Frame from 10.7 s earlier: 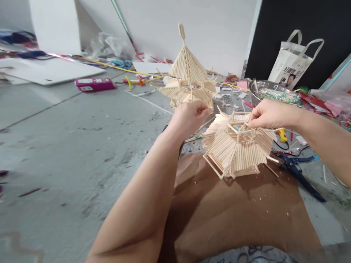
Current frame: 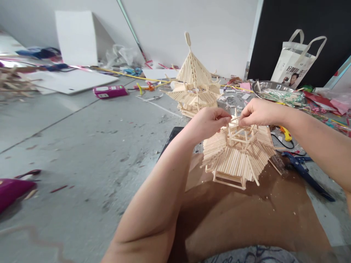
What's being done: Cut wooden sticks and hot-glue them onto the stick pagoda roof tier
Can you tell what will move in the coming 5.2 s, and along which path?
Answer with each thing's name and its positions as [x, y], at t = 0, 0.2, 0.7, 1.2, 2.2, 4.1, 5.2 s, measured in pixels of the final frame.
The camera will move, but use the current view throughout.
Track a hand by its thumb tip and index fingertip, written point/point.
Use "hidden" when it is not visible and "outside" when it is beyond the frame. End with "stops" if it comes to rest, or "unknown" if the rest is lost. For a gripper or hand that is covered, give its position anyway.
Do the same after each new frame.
open-topped wooden stick pagoda tier: [239, 150] [239, 150] [239, 150] [239, 150] [239, 150] [239, 132] [223, 147]
left hand: [228, 121]/[231, 125] [227, 120]/[232, 122] [229, 120]/[231, 125] [229, 121]/[230, 125] [218, 116]/[220, 119] unknown
right hand: [243, 126]/[242, 130] [243, 126]/[244, 130] [243, 126]/[241, 129] [249, 126]/[249, 127] [278, 139]/[273, 139] [258, 123]/[262, 125] [242, 150]/[253, 154]

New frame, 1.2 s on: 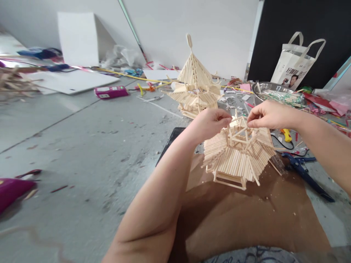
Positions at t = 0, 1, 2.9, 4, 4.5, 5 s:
open-topped wooden stick pagoda tier: [239, 150] [239, 150] [240, 133] [225, 147] [241, 129] [243, 129]
left hand: [230, 121]/[231, 126] [219, 116]/[221, 120] unknown
right hand: [250, 126]/[250, 128] [278, 140]/[273, 139] [259, 124]/[262, 126] [242, 150]/[254, 154] [265, 119]/[266, 127] [267, 122]/[264, 129]

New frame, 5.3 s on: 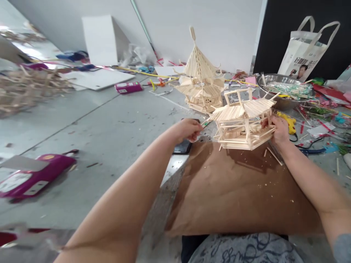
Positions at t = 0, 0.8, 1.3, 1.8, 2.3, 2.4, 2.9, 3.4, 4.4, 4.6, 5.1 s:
open-topped wooden stick pagoda tier: [243, 121] [247, 130] [248, 133] [241, 131] stops
short wooden stick: hidden [218, 155] [223, 152] [245, 167] [256, 158] [256, 159] [260, 160] [265, 167] [261, 168] [262, 169] [265, 173]
blue cutting pliers: [307, 152] [307, 152] [307, 152] [307, 152] [302, 157] [301, 156] [327, 154] [300, 168] [282, 174] [282, 174] [278, 176]
left hand: [204, 130]/[202, 130] [213, 155]/[213, 158] [213, 165]/[217, 164] [238, 169]/[240, 170] [253, 163]/[253, 166] [253, 163]/[253, 168] [258, 164]/[259, 168] [263, 169]/[261, 177] [260, 172]/[255, 178] [260, 172]/[255, 178] [262, 176]/[262, 178]
right hand: [270, 118]/[265, 124] [273, 132]/[265, 138] [271, 136]/[267, 142] [258, 136]/[258, 142] [297, 151]/[303, 153] [297, 157]/[304, 157] [310, 156]/[314, 150] [288, 167]/[289, 161] [277, 172]/[274, 160] [277, 171]/[275, 161] [274, 174]/[272, 163]

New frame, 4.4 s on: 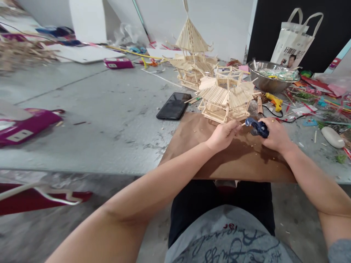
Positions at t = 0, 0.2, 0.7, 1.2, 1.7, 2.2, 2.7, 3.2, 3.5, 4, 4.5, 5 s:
short wooden stick: [242, 125] [242, 126] [246, 130] [243, 129] [245, 130] [248, 130] [248, 131] [246, 130] [245, 131] [248, 132] stops
blue cutting pliers: [260, 129] [260, 128] [257, 131] [256, 132] [255, 128] [256, 131] [256, 132] [254, 133] stops
left hand: [240, 127]/[237, 135] [240, 127]/[237, 135] [243, 132]/[243, 136] [244, 132]/[244, 135] [242, 129]/[242, 132] [248, 131]/[240, 140] [250, 132]/[243, 139] [249, 134]/[248, 138] [247, 133]/[248, 140] [249, 130]/[239, 142] [248, 133]/[239, 140] [249, 131]/[242, 142]
right hand: [258, 135]/[257, 125] [258, 135]/[257, 126] [256, 138]/[255, 129] [257, 139]/[257, 133] [254, 136]/[257, 130] [257, 138]/[254, 128] [255, 139]/[254, 130] [253, 138]/[256, 134] [252, 139]/[254, 132] [256, 138]/[252, 127] stops

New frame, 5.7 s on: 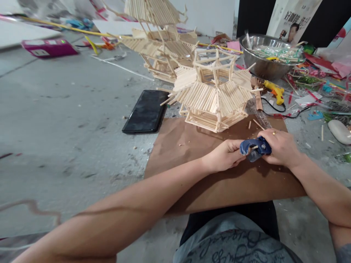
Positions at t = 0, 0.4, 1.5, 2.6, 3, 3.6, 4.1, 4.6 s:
left hand: [256, 150]/[247, 160] [251, 148]/[244, 157] [256, 147]/[249, 156] [255, 149]/[246, 156] [255, 148]/[245, 155] [251, 143]/[250, 151] [254, 145]/[246, 155] [252, 148]/[236, 156]

